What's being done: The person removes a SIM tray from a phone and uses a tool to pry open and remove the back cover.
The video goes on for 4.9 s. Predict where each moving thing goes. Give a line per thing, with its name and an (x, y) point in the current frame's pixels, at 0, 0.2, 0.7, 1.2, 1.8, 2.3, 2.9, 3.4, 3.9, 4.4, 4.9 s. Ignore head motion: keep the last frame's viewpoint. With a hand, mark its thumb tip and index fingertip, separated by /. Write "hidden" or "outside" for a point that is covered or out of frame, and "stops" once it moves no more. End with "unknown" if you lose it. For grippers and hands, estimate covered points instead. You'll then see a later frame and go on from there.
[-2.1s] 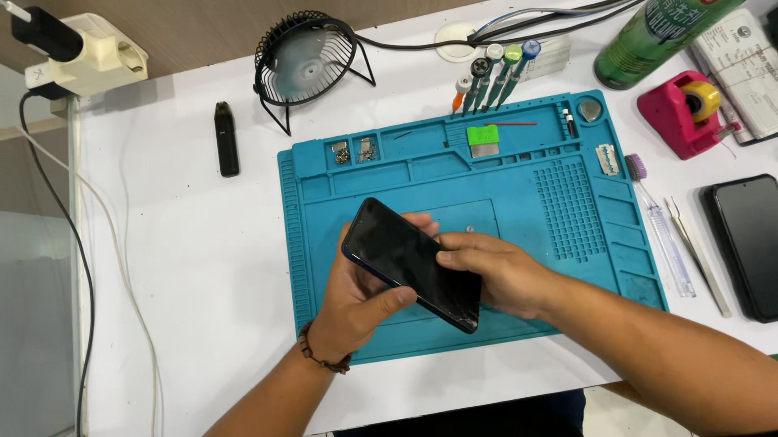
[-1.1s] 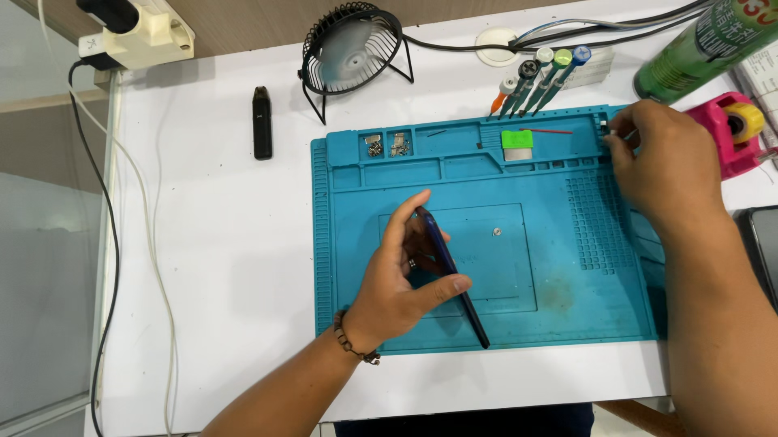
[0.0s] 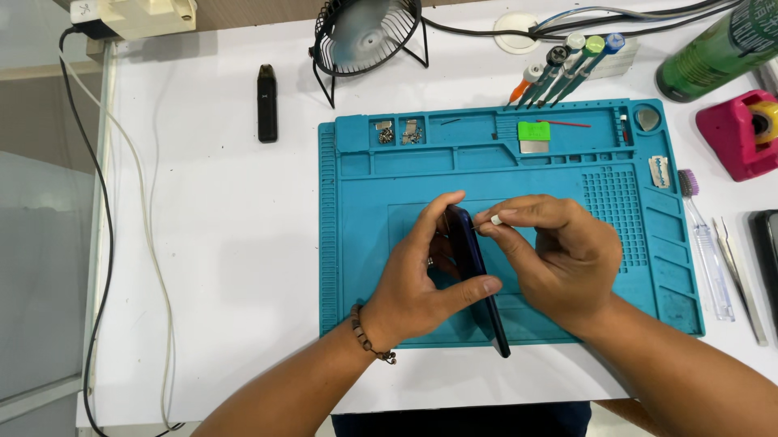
dark blue smartphone: (478, 277) (479, 277) (479, 278) (480, 279) (480, 279) (479, 280) (478, 282) (477, 284) (476, 283) (467, 216) (467, 204)
SIM ejector pin with white head: (494, 221) (493, 224) (488, 222) (474, 224) (493, 210) (488, 209) (488, 209) (484, 211) (500, 151) (500, 159) (500, 159)
left hand: (496, 285)/(467, 197) (497, 284)/(469, 198) (497, 283)/(469, 199) (498, 281)/(473, 205) (494, 280)/(467, 199) (490, 281)/(464, 199) (490, 283)/(463, 199) (490, 284)/(461, 199) (489, 284)/(462, 199) (439, 235)/(399, 167) (423, 213)/(425, 213)
right hand: (486, 230)/(506, 221) (486, 227)/(503, 226) (483, 224)/(497, 226) (482, 227)/(485, 234) (482, 217)/(493, 210) (520, 236)/(512, 229) (511, 190)/(516, 192) (483, 218)/(475, 199) (500, 169)/(505, 157) (459, 271)/(469, 183) (462, 256)/(492, 181)

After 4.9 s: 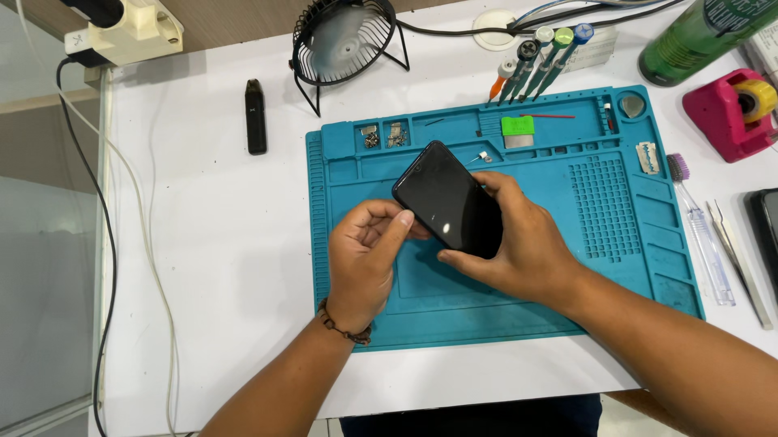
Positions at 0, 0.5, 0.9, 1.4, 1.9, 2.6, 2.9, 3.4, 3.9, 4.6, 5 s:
dark blue smartphone: (450, 203) (449, 204) (450, 200) (447, 201) (455, 195) (467, 192) (465, 208) (459, 221) (467, 208) (454, 210) (452, 209)
black SIM tray: hidden hidden hidden (402, 209) (404, 204) (365, 202) (363, 197) stops
left hand: (406, 214)/(408, 214) (409, 212)/(411, 214) (403, 209)/(406, 209) (399, 207)/(400, 210) (397, 206)/(393, 211) (346, 205)/(353, 210) (340, 200)/(345, 196) (354, 188)/(356, 172) (419, 206)/(424, 153) (412, 215)/(412, 164) (408, 215)/(410, 164)
right hand: (449, 255)/(473, 179) (447, 256)/(475, 180) (447, 253)/(477, 171) (447, 251)/(477, 168) (453, 247)/(485, 165) (461, 241)/(487, 163) (469, 241)/(465, 182) (465, 255)/(451, 193) (457, 252)/(469, 169) (449, 261)/(462, 173) (450, 266)/(465, 176)

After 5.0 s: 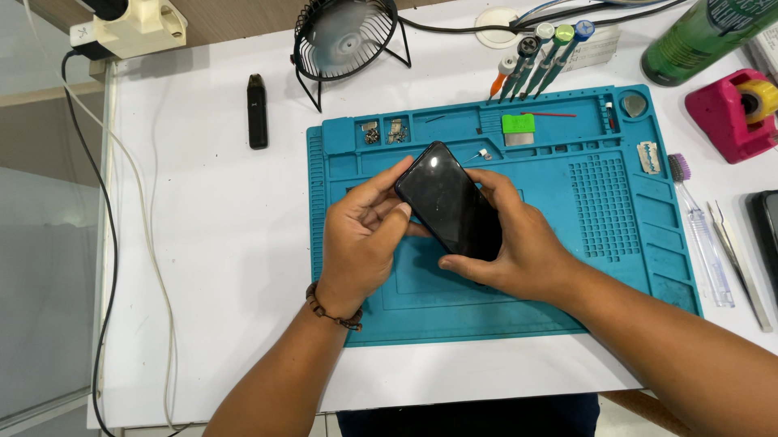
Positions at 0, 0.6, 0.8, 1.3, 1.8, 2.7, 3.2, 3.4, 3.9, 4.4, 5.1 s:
dark blue smartphone: (450, 205) (448, 205) (449, 205) (455, 195) (459, 190) (472, 180) (482, 174) (485, 171) (504, 167) (524, 167) (484, 193)
left hand: (406, 210)/(409, 159) (408, 217)/(408, 163) (408, 214)/(409, 160) (435, 232)/(453, 220) (452, 247)/(460, 219) (453, 254)/(465, 240) (460, 258)/(472, 242) (461, 258)/(475, 241) (460, 253)/(485, 226) (461, 251)/(484, 207) (458, 235)/(465, 210)
right hand: (447, 262)/(463, 173) (447, 263)/(467, 171) (445, 263)/(468, 170) (456, 240)/(477, 163) (461, 231)/(483, 156) (464, 224)/(490, 156) (464, 222)/(499, 155) (465, 219)/(500, 155) (472, 214)/(514, 152) (487, 204)/(516, 170) (499, 204)/(484, 210)

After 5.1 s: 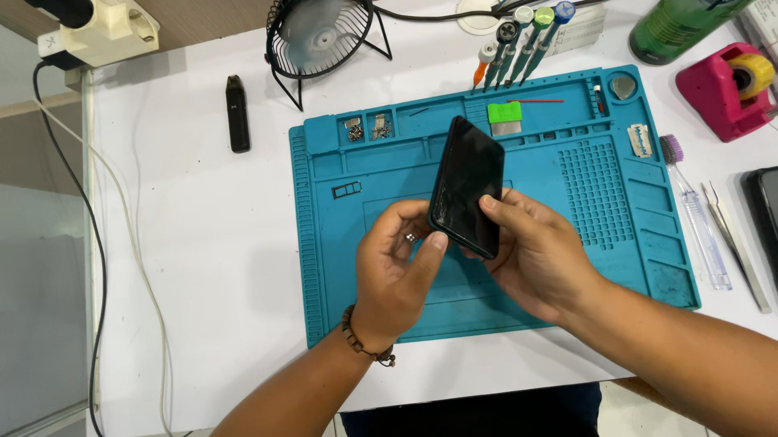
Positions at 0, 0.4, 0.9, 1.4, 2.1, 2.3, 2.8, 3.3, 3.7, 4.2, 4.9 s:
dark blue smartphone: (468, 187) (449, 205) (434, 211) (456, 220) (456, 241) (450, 249) (468, 264) (451, 255) (456, 264) (452, 273) (458, 275)
thin metal pry pick: (622, 86) (622, 86) (622, 86) (622, 86) (624, 86) (624, 87) (625, 87) (502, 242) (489, 275) (477, 285) (465, 295)
left hand: (441, 233)/(448, 206) (439, 238)/(437, 231) (470, 254)/(418, 222) (435, 253)/(438, 232) (441, 269)/(457, 251) (442, 272)/(459, 257) (458, 272)/(463, 253) (442, 264)/(444, 246) (454, 271)/(456, 253) (459, 281)/(462, 261) (462, 273)/(467, 266)
right hand: (486, 197)/(472, 203) (472, 214)/(463, 239) (459, 232)/(443, 253) (524, 184)/(518, 201) (619, 87)/(625, 76) (619, 89)/(626, 77) (619, 91)/(633, 78) (514, 249)/(524, 241) (491, 269)/(504, 268) (479, 280)/(496, 280) (476, 291)/(487, 289)

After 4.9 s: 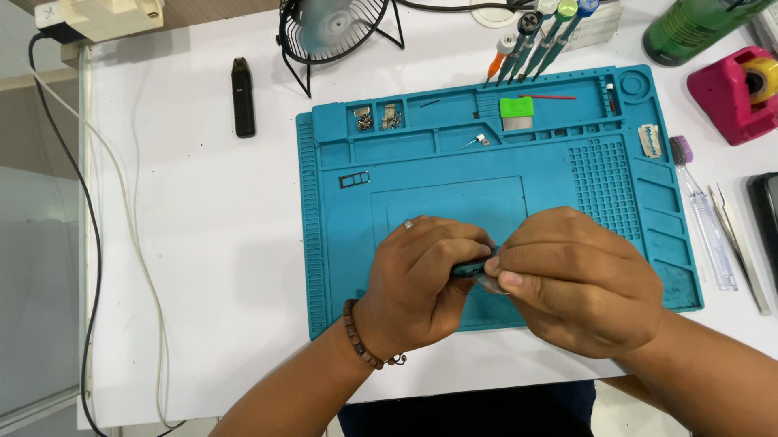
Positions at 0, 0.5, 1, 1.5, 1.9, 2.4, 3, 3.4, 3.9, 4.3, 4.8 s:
dark blue smartphone: (474, 266) (474, 264) (477, 269) (480, 270) (476, 269) (471, 267) (476, 260) (473, 252) (479, 251) (489, 254) (476, 245)
thin metal pry pick: (490, 284) (479, 288) (500, 283) (493, 292) (483, 294) (469, 291) (473, 286) (465, 281) (478, 275) (513, 268) (499, 252)
left hand: (479, 264)/(484, 257) (474, 261)/(481, 257) (479, 267)/(484, 260) (483, 271)/(485, 261) (482, 267)/(486, 261) (477, 265)/(481, 259) (484, 258)/(487, 252) (481, 254)/(487, 245) (489, 252)/(491, 243) (492, 254)/(488, 244) (474, 246)/(467, 249)
right hand: (495, 282)/(508, 280) (496, 293)/(495, 295) (517, 272)/(511, 277) (508, 289)/(499, 283) (503, 290)/(496, 286) (487, 282)/(489, 280) (507, 272)/(489, 266) (495, 265)/(485, 262) (509, 243)/(494, 248) (543, 244)/(518, 253) (514, 230)/(501, 241)

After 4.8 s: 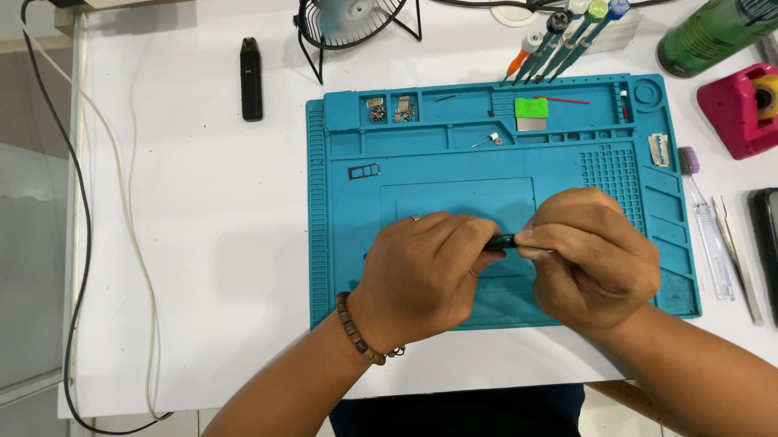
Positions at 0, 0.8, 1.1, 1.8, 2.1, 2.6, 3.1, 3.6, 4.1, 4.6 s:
dark blue smartphone: (496, 243) (492, 243) (493, 243) (492, 243) (494, 243) (486, 247) (484, 245) (482, 244) (478, 246) (465, 234)
thin metal pry pick: (534, 250) (528, 257) (527, 258) (523, 257) (519, 256) (509, 259) (507, 251) (495, 263) (498, 256) (517, 220)
left hand: (494, 243)/(487, 247) (497, 246)/(489, 246) (496, 244)/(487, 248) (499, 247)/(488, 245) (498, 244)/(485, 251) (464, 247)/(468, 257) (485, 244)/(461, 262) (476, 241)/(459, 260) (486, 251)/(462, 258) (441, 250)/(437, 241)
right hand: (537, 230)/(523, 239) (538, 231)/(521, 241) (544, 225)/(518, 242) (533, 228)/(516, 242) (537, 233)/(517, 242) (525, 243)/(507, 244) (514, 237)/(501, 241) (499, 253)/(497, 247) (509, 242)/(496, 240) (512, 220)/(509, 221)

